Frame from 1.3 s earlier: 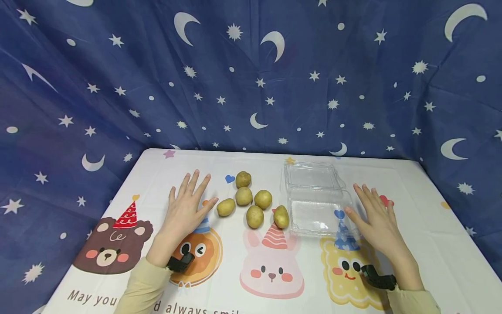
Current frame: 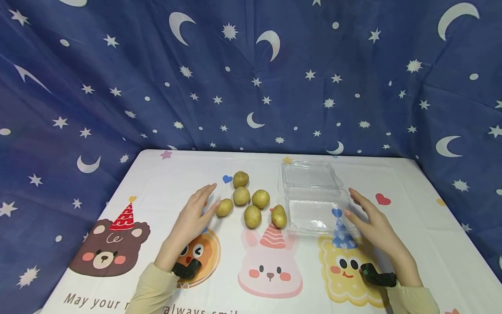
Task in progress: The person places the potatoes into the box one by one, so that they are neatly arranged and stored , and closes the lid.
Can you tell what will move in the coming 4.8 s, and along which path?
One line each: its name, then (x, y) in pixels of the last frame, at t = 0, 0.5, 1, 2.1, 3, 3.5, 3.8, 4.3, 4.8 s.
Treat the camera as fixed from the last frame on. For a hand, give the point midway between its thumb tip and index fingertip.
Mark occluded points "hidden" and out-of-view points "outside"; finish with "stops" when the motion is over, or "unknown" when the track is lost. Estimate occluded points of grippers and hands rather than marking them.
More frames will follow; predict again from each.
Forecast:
small yellow potato: (224, 208) (224, 208) (224, 208) (224, 206) (223, 209) (224, 209) (227, 209) (237, 208) (252, 205)
left hand: (217, 193) (219, 197) (219, 201) (223, 207) (223, 209) (225, 209) (228, 209) (238, 208) (253, 205)

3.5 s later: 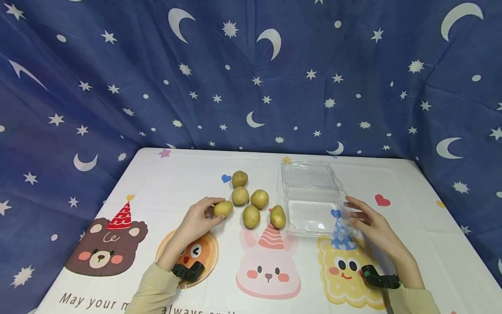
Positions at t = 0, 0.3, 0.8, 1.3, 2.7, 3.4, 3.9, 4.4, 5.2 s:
small yellow potato: (223, 208) (226, 209) (236, 209) (251, 205) (300, 199) (319, 202) (327, 202) (333, 202) (332, 206)
left hand: (223, 209) (227, 209) (237, 208) (252, 205) (300, 199) (319, 202) (327, 203) (334, 203) (332, 205)

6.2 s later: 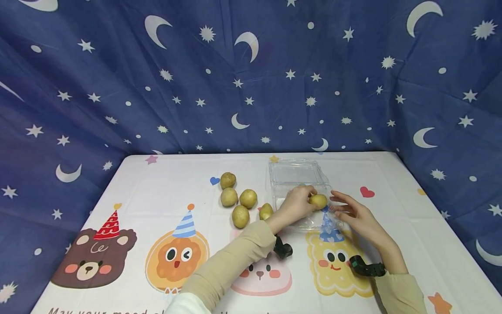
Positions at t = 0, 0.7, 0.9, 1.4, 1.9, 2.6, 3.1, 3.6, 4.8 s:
left hand: (316, 201) (312, 199) (312, 200) (312, 201) (309, 206) (296, 210) (279, 215) (258, 215) (237, 212)

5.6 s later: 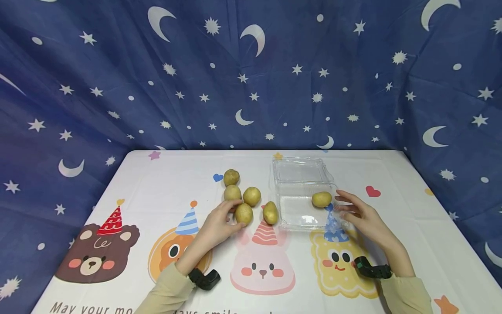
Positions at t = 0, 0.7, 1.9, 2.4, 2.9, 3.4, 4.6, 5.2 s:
small yellow potato: (244, 215) (244, 214) (244, 215) (246, 214) (255, 209) (266, 203) (295, 194) (305, 194)
left hand: (243, 213) (245, 214) (245, 214) (247, 214) (256, 208) (267, 203) (296, 194) (306, 194)

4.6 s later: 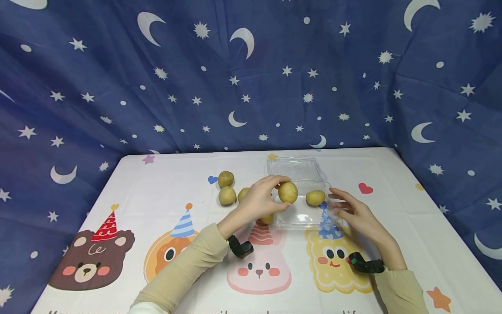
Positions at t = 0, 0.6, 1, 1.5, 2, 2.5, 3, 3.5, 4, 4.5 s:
small yellow potato: (288, 193) (298, 193) (300, 197) (299, 200) (298, 200) stops
left hand: (289, 193) (299, 193) (302, 197) (301, 201) (296, 199) (296, 199) (297, 197) (296, 195) (289, 196) (276, 198)

